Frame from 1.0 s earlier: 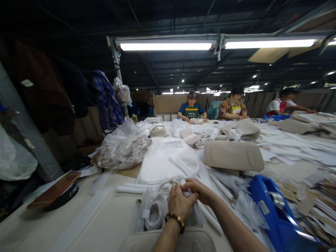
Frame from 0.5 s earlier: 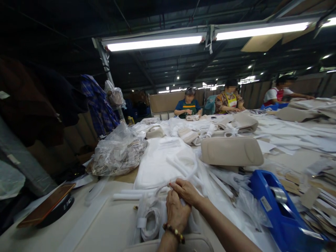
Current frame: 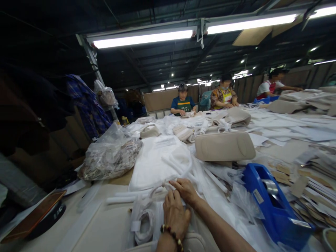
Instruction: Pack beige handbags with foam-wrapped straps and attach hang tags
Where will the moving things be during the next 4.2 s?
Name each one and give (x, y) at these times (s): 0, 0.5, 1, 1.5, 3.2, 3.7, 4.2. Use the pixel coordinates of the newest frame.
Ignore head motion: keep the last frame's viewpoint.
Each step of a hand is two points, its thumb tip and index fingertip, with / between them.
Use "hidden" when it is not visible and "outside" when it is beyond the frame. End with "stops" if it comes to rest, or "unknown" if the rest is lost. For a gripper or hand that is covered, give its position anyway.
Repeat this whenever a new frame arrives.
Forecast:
beige handbag with wrapped straps: (168, 246) (174, 242) (173, 244) (175, 241) (159, 218) (159, 247) outside

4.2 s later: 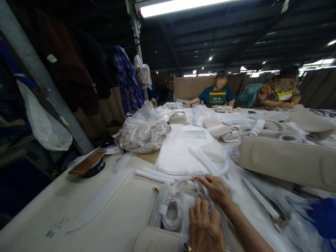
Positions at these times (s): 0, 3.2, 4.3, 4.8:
beige handbag with wrapped straps: (178, 243) (196, 243) stops
left hand: (221, 225)/(218, 219) (154, 177)/(153, 167) unknown
right hand: (196, 175)/(208, 187) (239, 201)/(236, 197) (238, 233)/(239, 233) (150, 169)/(158, 167)

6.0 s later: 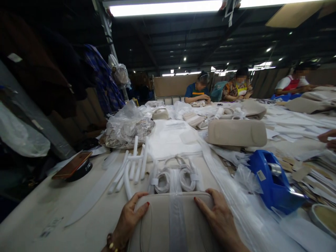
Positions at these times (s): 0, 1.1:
beige handbag with wrapped straps: (176, 220) (178, 233)
left hand: (147, 200)/(147, 196) (152, 186)/(150, 194)
right hand: (200, 197)/(204, 190) (205, 204)/(210, 211)

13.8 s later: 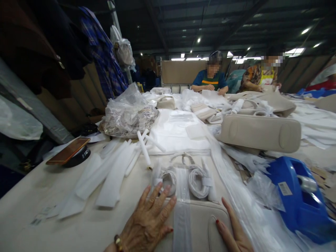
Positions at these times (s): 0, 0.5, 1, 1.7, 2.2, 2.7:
beige handbag with wrapped straps: (183, 225) (167, 219) (168, 178) (167, 189) (166, 189) (165, 194)
flat white foam strip: (116, 176) (116, 176) (116, 176) (113, 171) (97, 182) (108, 191)
left hand: (168, 220)/(177, 201) (178, 235)/(188, 215) (142, 188)/(151, 183) (117, 172)/(110, 156) (100, 186)/(94, 172) (106, 196)/(112, 190)
right hand: (221, 217)/(222, 199) (160, 177)/(152, 161) (146, 170)/(138, 165) (126, 206)/(144, 203) (127, 204)/(144, 201) (130, 200)/(141, 200)

